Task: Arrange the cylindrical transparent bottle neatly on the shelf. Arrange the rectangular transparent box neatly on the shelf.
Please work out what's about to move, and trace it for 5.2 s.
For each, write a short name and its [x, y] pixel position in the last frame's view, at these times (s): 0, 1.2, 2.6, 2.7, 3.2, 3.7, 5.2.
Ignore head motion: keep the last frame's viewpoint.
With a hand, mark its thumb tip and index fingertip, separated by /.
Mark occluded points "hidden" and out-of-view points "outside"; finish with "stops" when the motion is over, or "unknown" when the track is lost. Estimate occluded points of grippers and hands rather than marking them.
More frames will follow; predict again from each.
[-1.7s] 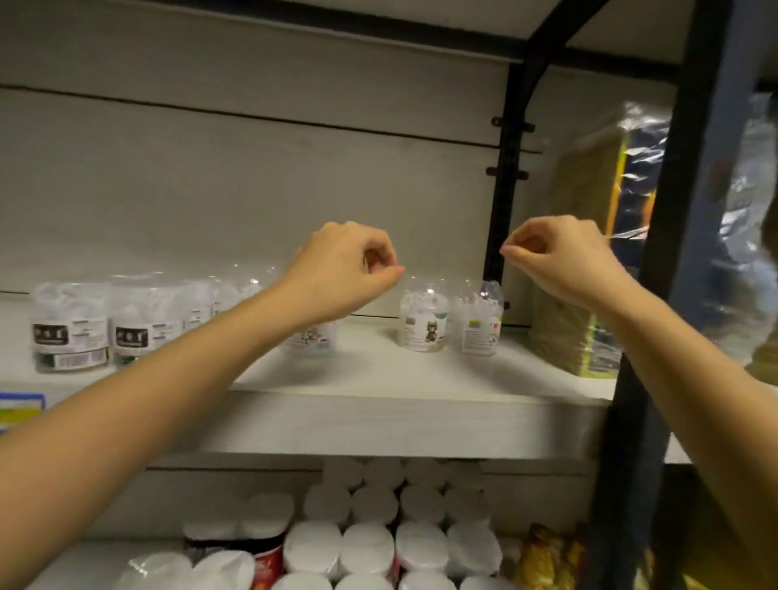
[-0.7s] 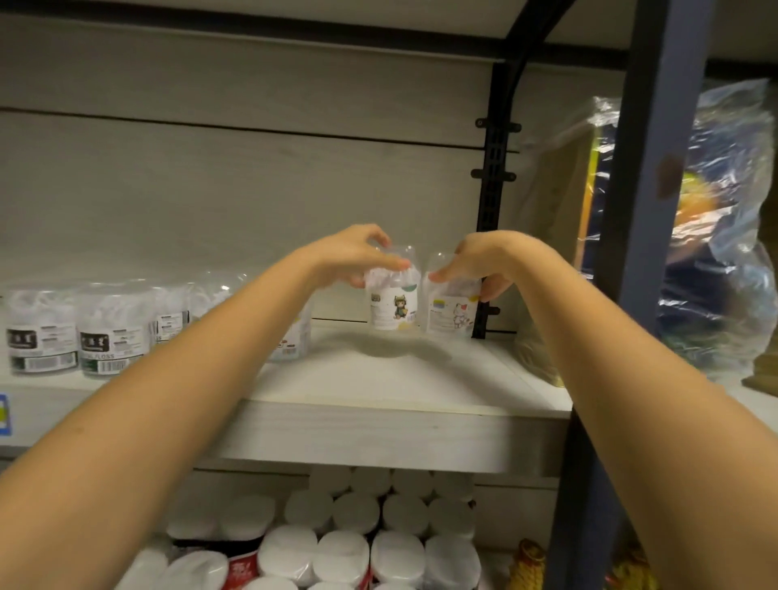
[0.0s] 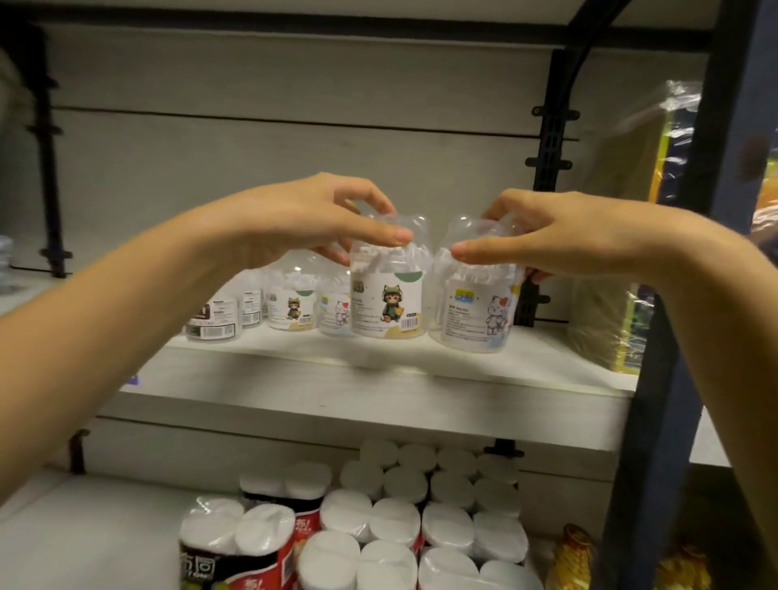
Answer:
clear domed bottle with green cartoon figure label: [389, 280] [265, 309] hidden hidden hidden hidden [135, 278]
clear domed bottle with white cat label: [478, 286] [308, 310] hidden hidden hidden hidden [300, 301]
clear rectangular box with purple label: hidden hidden outside outside outside outside [130, 290]
left hand: [412, 243]/[406, 232] [270, 269]/[289, 244] outside outside outside outside [125, 282]/[143, 271]
right hand: [450, 252]/[471, 230] [300, 279]/[329, 243] outside outside outside outside [137, 286]/[154, 268]

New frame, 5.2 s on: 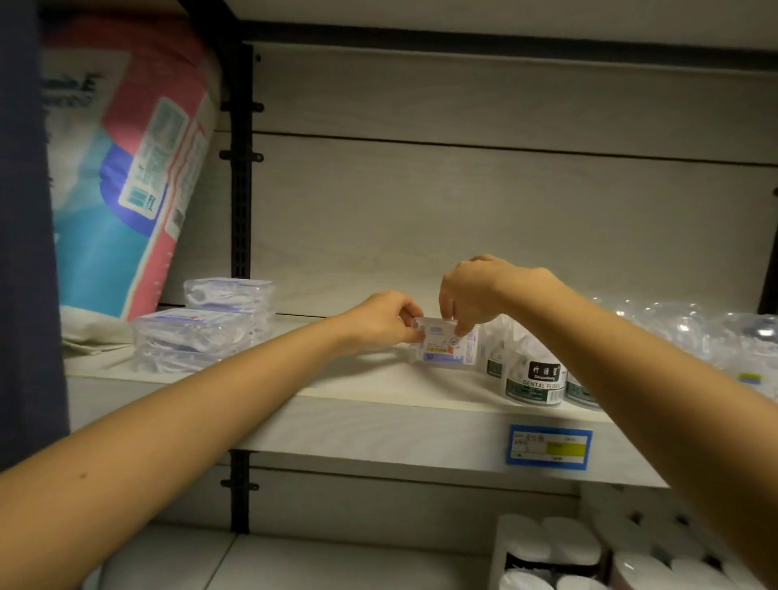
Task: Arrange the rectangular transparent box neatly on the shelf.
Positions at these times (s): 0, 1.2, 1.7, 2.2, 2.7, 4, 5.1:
clear rectangular box with purple label: [191, 330] [175, 314] [189, 298] [341, 302] [357, 336] [373, 338] [373, 338]
clear rectangular box with purple label: [229, 292] [229, 292] [229, 292] [229, 292] [229, 292] [229, 293] [414, 307]
left hand: [430, 332]/[425, 317] [157, 304]/[182, 287] [167, 297]/[180, 258] [323, 288]/[335, 261] [341, 317]/[347, 302] [194, 278]/[212, 286] [375, 304]/[382, 266]
right hand: [451, 337]/[438, 314] [189, 329]/[238, 295] [219, 334]/[238, 259] [375, 299]/[372, 274] [378, 321]/[371, 305] [246, 279]/[263, 301] [437, 299]/[433, 274]

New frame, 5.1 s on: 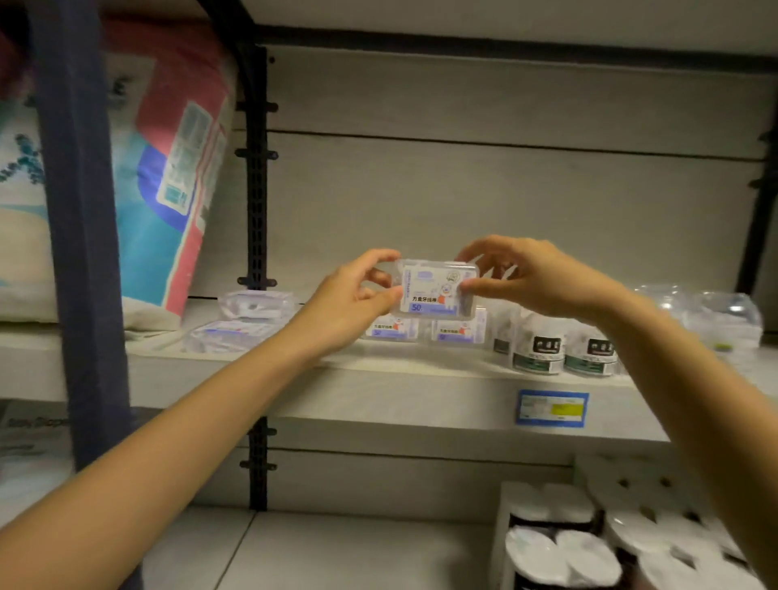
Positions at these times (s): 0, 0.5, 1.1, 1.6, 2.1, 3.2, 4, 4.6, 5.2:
clear rectangular box with purple label: [435, 290] [460, 333] [470, 332] stops
clear rectangular box with purple label: [258, 304] [258, 304] [258, 304] [258, 304] [257, 295] [378, 318] [396, 328] stops
clear rectangular box with purple label: hidden [274, 320] [274, 320] [274, 320] [274, 320] [274, 320] [274, 320] [274, 320] [274, 276]
left hand: [401, 287]/[406, 254] [439, 328]/[440, 309] [394, 272]/[393, 273] [218, 268]/[223, 272] [232, 262]/[249, 284] [357, 305]/[362, 287] [345, 278]/[349, 265] [240, 272]/[238, 294] [227, 272]/[221, 242]
right hand: [457, 282]/[451, 261] [467, 318]/[459, 298] [442, 253]/[438, 257] [289, 283]/[313, 308] [282, 280]/[304, 302] [397, 309]/[402, 295] [392, 254]/[388, 251] [283, 289]/[299, 323] [294, 274]/[303, 257]

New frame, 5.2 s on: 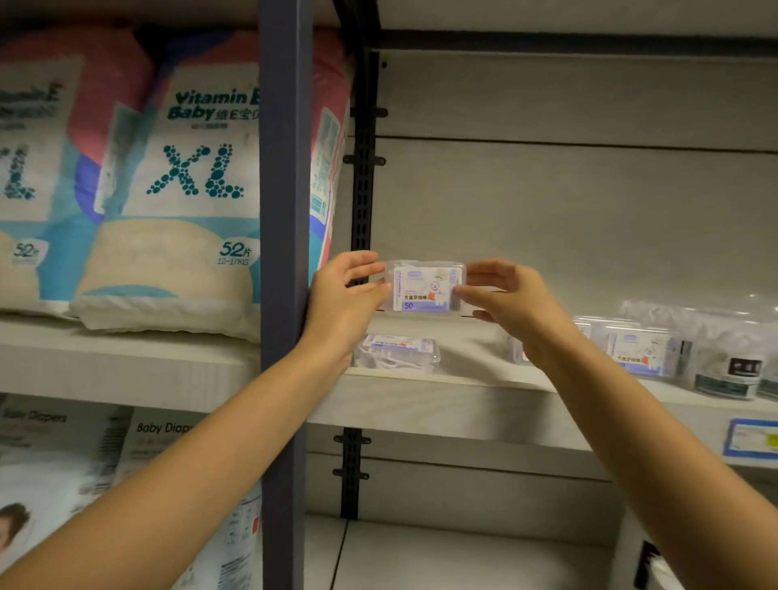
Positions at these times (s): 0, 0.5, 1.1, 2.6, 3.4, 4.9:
clear rectangular box with purple label: [424, 287] [518, 280] [652, 364] [670, 366] stops
clear rectangular box with purple label: [397, 353] [397, 353] [397, 353] [397, 350] [470, 337] [578, 358]
left hand: [391, 285]/[378, 253] [481, 276]/[471, 236] [611, 353]/[600, 327] [384, 300]/[380, 303] [438, 331]/[436, 292] [579, 330]/[531, 292]
right hand: [453, 287]/[457, 269] [535, 272]/[530, 252] [655, 352]/[630, 326] [419, 334]/[427, 354] [504, 341]/[503, 298] [663, 317]/[628, 296]

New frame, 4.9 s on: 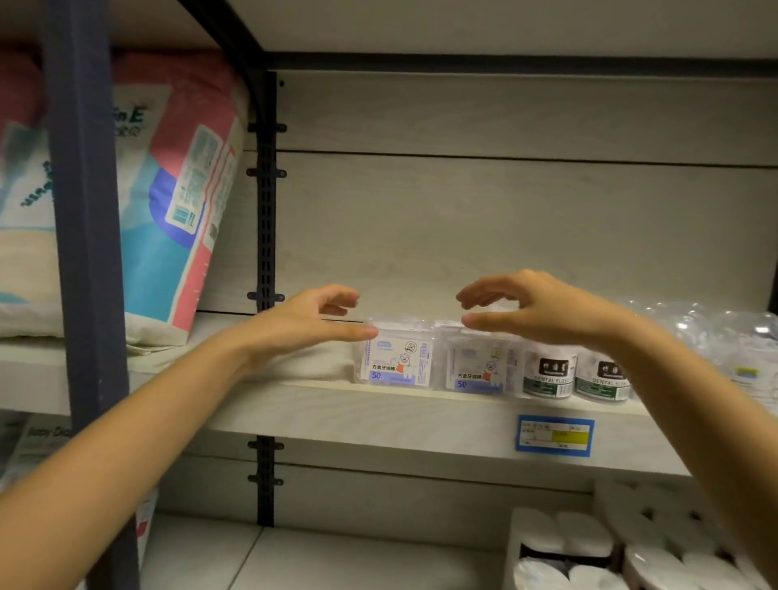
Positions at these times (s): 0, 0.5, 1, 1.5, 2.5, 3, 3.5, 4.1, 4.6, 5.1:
clear dental floss jar with black and green label: [604, 369] [604, 369] [604, 369] [604, 369] [604, 369] [604, 369] [604, 369] [604, 369] [622, 369] [619, 367]
left hand: [379, 331]/[370, 296] [361, 370]/[375, 312] [360, 364]/[374, 316] [362, 369]/[379, 326] [457, 350]/[450, 339] [466, 356]/[454, 350] [466, 361]/[460, 341] [601, 319]/[560, 305] [617, 331]/[577, 324] [549, 301]/[536, 318]
right hand: [459, 319]/[449, 299] [386, 300]/[404, 318] [396, 342]/[401, 321] [395, 351]/[397, 333] [441, 314]/[459, 332] unknown

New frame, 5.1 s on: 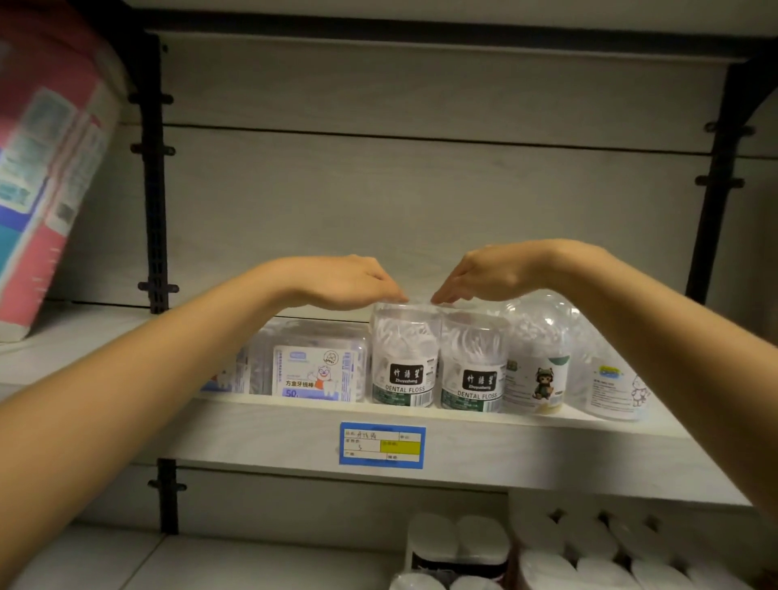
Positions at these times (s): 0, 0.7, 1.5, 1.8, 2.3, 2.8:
clear domed bottle with white cat label: [616, 377] [616, 377] [616, 377] [616, 377] [639, 368] [603, 363]
left hand: [407, 292]/[406, 311] [405, 276]/[408, 293] [475, 242]/[472, 254] [567, 312]/[550, 286] [602, 330]/[562, 306] [536, 283]/[523, 288]
right hand: [440, 288]/[428, 302] [432, 271]/[432, 289] [558, 225]/[534, 231] [615, 333]/[588, 302] [639, 339]/[604, 306] [573, 294]/[547, 289]

